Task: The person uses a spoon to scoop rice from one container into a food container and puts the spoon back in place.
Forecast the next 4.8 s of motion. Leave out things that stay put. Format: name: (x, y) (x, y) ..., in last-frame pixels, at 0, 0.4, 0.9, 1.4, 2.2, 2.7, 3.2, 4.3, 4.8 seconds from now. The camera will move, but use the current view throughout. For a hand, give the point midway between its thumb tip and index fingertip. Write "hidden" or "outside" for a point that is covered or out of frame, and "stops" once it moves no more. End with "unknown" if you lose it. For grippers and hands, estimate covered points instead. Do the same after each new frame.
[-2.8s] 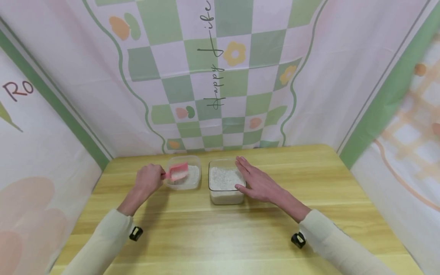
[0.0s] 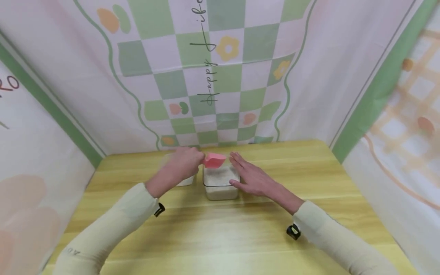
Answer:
pink plastic scoop: (213, 160) (219, 166) (221, 171) (217, 171) (212, 174) (211, 174) (206, 170) (175, 172) (161, 172)
left hand: (206, 163) (220, 165) (226, 166) (214, 168) (206, 177) (206, 180) (203, 179) (173, 181) (160, 181)

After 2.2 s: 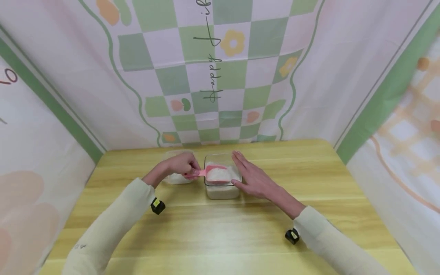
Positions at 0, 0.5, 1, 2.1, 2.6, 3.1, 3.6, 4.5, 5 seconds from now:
pink plastic scoop: (213, 173) (212, 174) (208, 170) (176, 170) (161, 170) (155, 169) stops
left hand: (207, 176) (207, 179) (204, 178) (174, 179) (160, 179) (155, 178) stops

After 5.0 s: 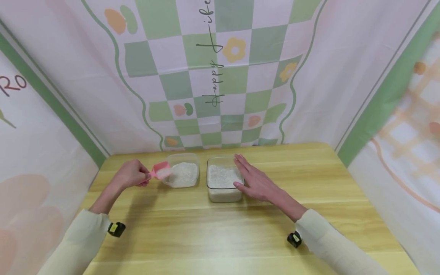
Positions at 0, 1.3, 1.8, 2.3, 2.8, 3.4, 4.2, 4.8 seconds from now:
pink plastic scoop: (159, 171) (169, 167) (188, 163) (209, 162) (212, 168) (216, 174) (218, 179) (217, 178)
left hand: (159, 178) (167, 175) (184, 168) (201, 167) (223, 171) (221, 172) (215, 179) (212, 181)

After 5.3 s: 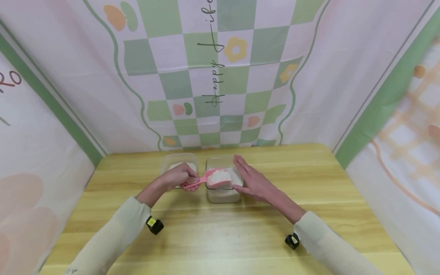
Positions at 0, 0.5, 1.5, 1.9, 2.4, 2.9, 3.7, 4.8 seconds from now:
pink plastic scoop: (214, 178) (209, 176) (176, 174) (166, 174) (161, 172) (161, 169) (165, 166) (166, 163)
left hand: (208, 183) (203, 182) (171, 183) (162, 183) (158, 180) (159, 176) (164, 172) (163, 172)

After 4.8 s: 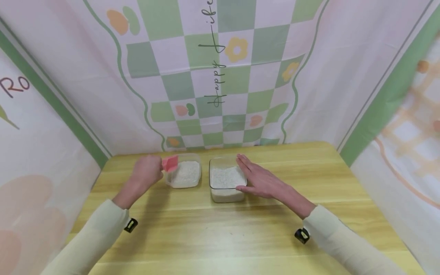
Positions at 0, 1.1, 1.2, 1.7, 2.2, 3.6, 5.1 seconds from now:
pink plastic scoop: (170, 163) (209, 166) (212, 166) (224, 173) (226, 172) (204, 165) (166, 170)
left hand: (167, 172) (202, 169) (206, 167) (228, 165) (221, 166) (197, 172) (163, 176)

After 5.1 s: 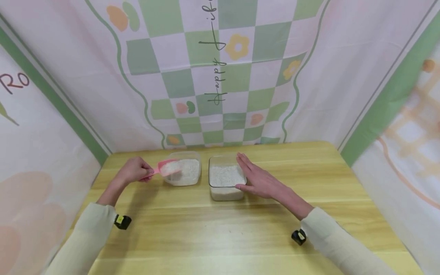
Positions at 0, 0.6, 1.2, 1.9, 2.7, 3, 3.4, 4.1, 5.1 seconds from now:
pink plastic scoop: (166, 168) (165, 166) (164, 164) (162, 165) (185, 162) (198, 162) (214, 166) (228, 174) (221, 176)
left hand: (162, 174) (162, 171) (161, 168) (158, 171) (183, 169) (194, 166) (209, 168) (234, 169) (218, 175)

